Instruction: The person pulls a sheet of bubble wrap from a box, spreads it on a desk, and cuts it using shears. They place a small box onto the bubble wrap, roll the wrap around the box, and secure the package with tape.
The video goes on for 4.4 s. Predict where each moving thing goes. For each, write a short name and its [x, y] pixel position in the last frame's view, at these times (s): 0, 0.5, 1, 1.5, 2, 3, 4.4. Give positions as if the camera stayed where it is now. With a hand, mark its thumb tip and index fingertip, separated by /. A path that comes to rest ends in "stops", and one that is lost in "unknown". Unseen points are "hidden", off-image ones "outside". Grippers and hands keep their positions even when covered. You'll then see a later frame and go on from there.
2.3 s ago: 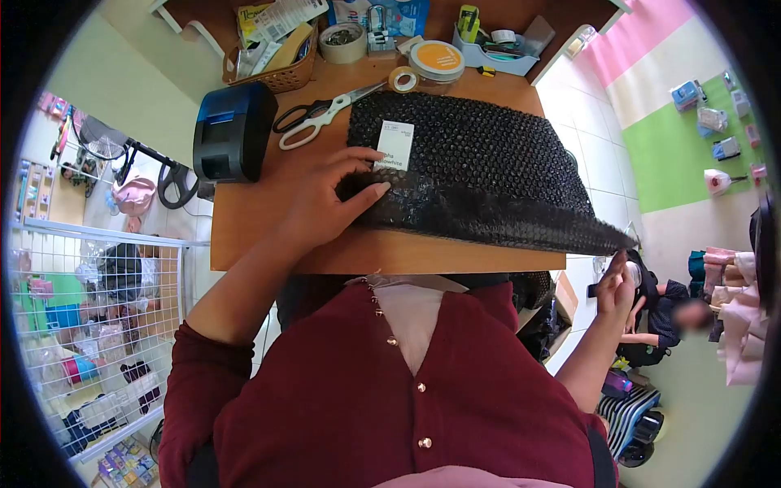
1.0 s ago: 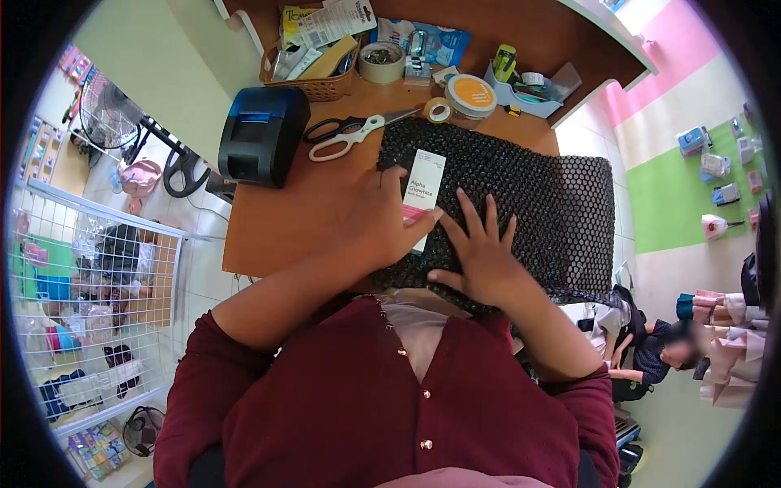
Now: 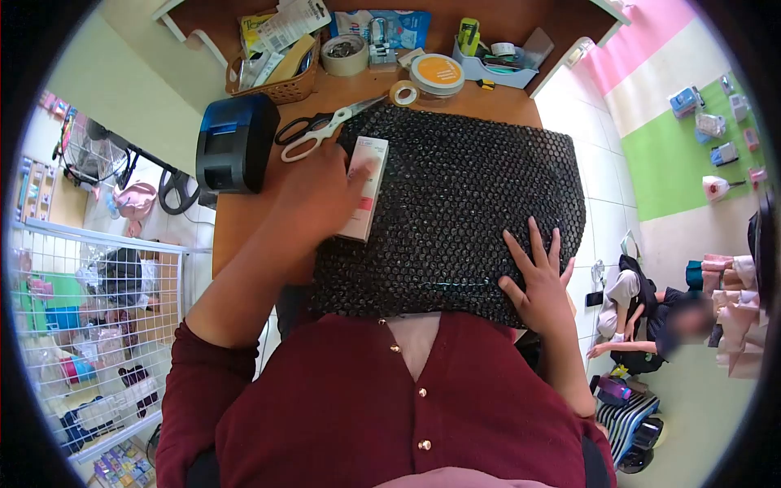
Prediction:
black bubble wrap sheet: [451, 213] [447, 215] [441, 215] [436, 213] [454, 197] [439, 197] [439, 231]
small white and pink box: [364, 189] [358, 189] [358, 189] [358, 189] [359, 187] [379, 188] [376, 191]
black and white shears: [330, 123] [340, 115] [324, 123] [304, 140] [306, 136] [293, 165] [293, 165]
left hand: [371, 177]/[337, 166] [334, 135]/[319, 113] [324, 139]/[312, 116] [318, 155]/[291, 151] [318, 151]/[295, 146] [341, 196]/[321, 179] [371, 200]/[355, 185]
right hand: [495, 284]/[509, 236] [510, 246]/[537, 208] [510, 246]/[537, 208] [510, 262]/[541, 221] [360, 248]/[365, 140] [392, 242]/[368, 149] [388, 190]/[346, 173]

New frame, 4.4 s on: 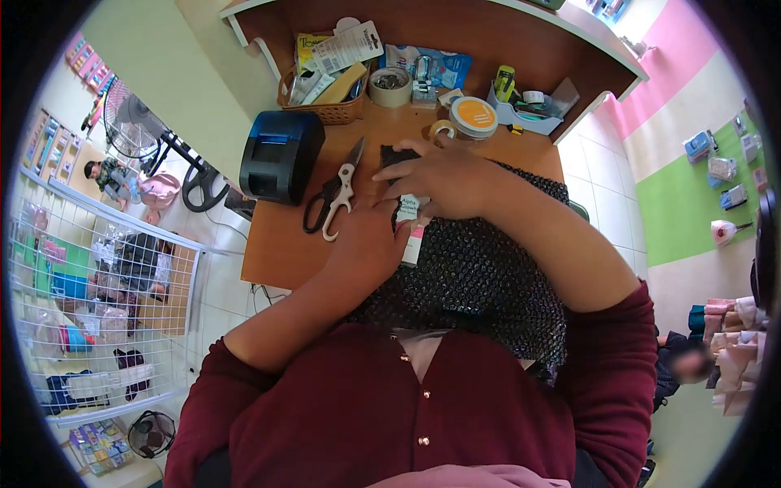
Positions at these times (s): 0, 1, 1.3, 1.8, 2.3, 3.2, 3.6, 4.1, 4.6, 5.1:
black bubble wrap sheet: [470, 262] [475, 260] [467, 259] [476, 259] [471, 260] [481, 258] [495, 259] [486, 255] [492, 260] [496, 264]
small white and pink box: [411, 220] [412, 205] [430, 200] [451, 198] [452, 212] [466, 203] [492, 201] [493, 191] hidden hidden
left hand: [410, 228]/[397, 212] [395, 240]/[383, 199] [392, 220]/[401, 181] [418, 221]/[432, 187] [422, 237]/[439, 218] [423, 318]/[455, 295] [414, 288]/[420, 280] [412, 266]/[412, 234] [485, 190]/[491, 151] [472, 221]/[482, 178]
right hand: [427, 220]/[390, 200] [432, 211]/[426, 171] [455, 214]/[455, 176] [485, 204]/[481, 173] [477, 216]/[496, 209] [492, 210]/[485, 171] [520, 214]/[516, 176] [513, 200]/[514, 169] [511, 219]/[518, 181] [515, 228]/[516, 179]

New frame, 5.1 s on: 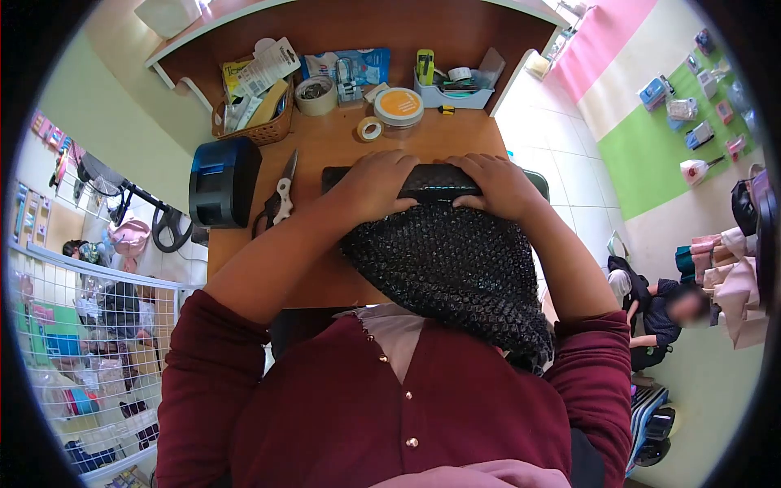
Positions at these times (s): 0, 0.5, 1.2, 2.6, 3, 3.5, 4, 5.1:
black bubble wrap sheet: [445, 246] [446, 244] [451, 261] [451, 240] [421, 250] [418, 248] [418, 250] [409, 250]
left hand: [411, 209]/[414, 164] [407, 206]/[412, 166] [419, 233]/[429, 188] [398, 197]/[407, 157] [392, 208]/[410, 166] [327, 219]/[343, 209] [397, 213]/[401, 163] [330, 223]/[336, 186]
right hand: [458, 206]/[449, 158] [489, 203]/[477, 157] [463, 222]/[447, 188] [364, 301]/[361, 253] [442, 214]/[442, 162] [455, 217]/[447, 175] stops

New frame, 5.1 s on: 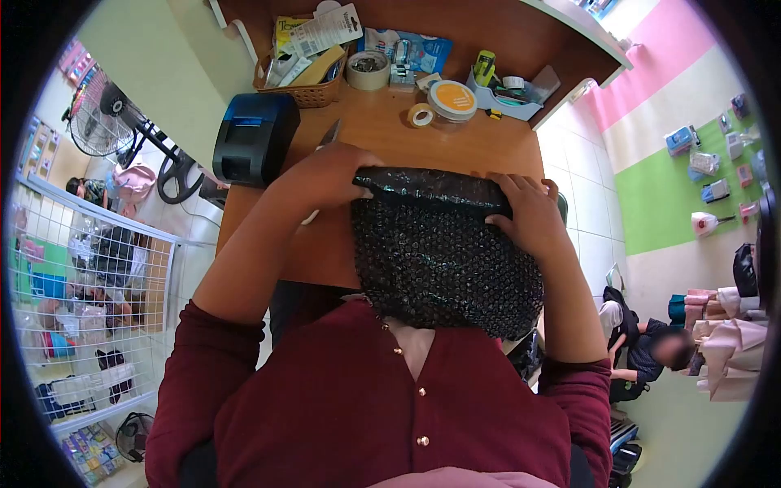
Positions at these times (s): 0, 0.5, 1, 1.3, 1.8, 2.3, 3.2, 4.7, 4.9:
left hand: [367, 201]/[379, 165] [423, 187]/[427, 143] [444, 230]/[430, 163] [441, 227]/[413, 162] [466, 195]/[460, 151] [461, 214]/[460, 164] [457, 215]/[461, 183] [454, 215]/[466, 174] [453, 218]/[465, 175]
right hand: [494, 218]/[496, 177] [465, 210]/[478, 162] [450, 205]/[457, 166] [453, 201]/[455, 165] [458, 198]/[469, 165] [519, 186]/[499, 171] [520, 212]/[513, 188] [538, 233]/[541, 213] [544, 239]/[545, 218]

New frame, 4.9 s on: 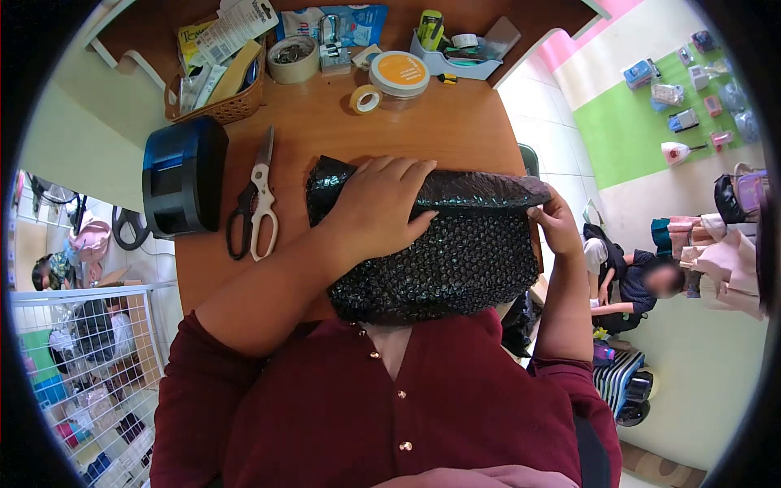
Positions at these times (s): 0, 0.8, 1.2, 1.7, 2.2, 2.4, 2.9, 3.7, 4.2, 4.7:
black bubble wrap sheet: [433, 238] [427, 232] [428, 228] [431, 220] [430, 224] [431, 233] [426, 231] [454, 239] [453, 239] [447, 238]
left hand: [426, 214]/[431, 162] [423, 205]/[419, 157] [423, 209]/[419, 161] [427, 210]/[436, 175] [421, 221]/[418, 168] [423, 222]/[418, 172] [405, 222]/[383, 185] [446, 217]/[431, 169] [445, 205]/[435, 164] [444, 197]/[428, 185]
right hand: [527, 209]/[523, 185] [481, 196]/[478, 145] [475, 202]/[474, 173] [419, 268]/[429, 223] [429, 283]/[427, 250] [465, 219]/[472, 164] [481, 217]/[476, 157] [507, 226]/[499, 171] [496, 209]/[492, 171] [497, 232]/[480, 180]

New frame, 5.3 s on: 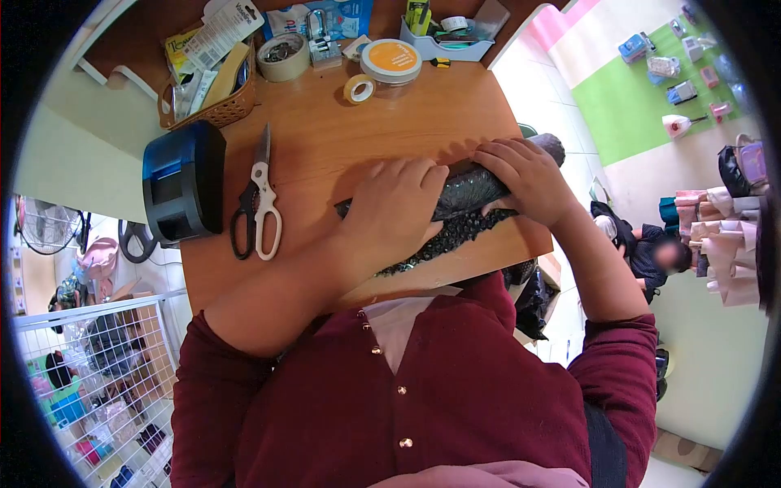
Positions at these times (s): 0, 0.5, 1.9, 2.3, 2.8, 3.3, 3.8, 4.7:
black bubble wrap sheet: [454, 199] [461, 205] [443, 179] [434, 197] [434, 199] [434, 199] [441, 201] [434, 199]
small clear tape roll: [359, 89] [359, 89] [359, 89] [359, 89] [359, 89] [359, 89] [357, 93] [338, 88]
left hand: [435, 223]/[441, 173] [452, 240]/[442, 185] [439, 210]/[438, 154] [465, 221]/[464, 169] [432, 186]/[414, 180] [374, 59]/[348, 60] [381, 82]/[365, 84] [371, 79]/[354, 92]
right hand: [484, 207]/[475, 153] [488, 227]/[487, 184] [480, 211]/[486, 158] [479, 218]/[481, 177] [478, 193]/[469, 176] [470, 200]/[458, 172] stops

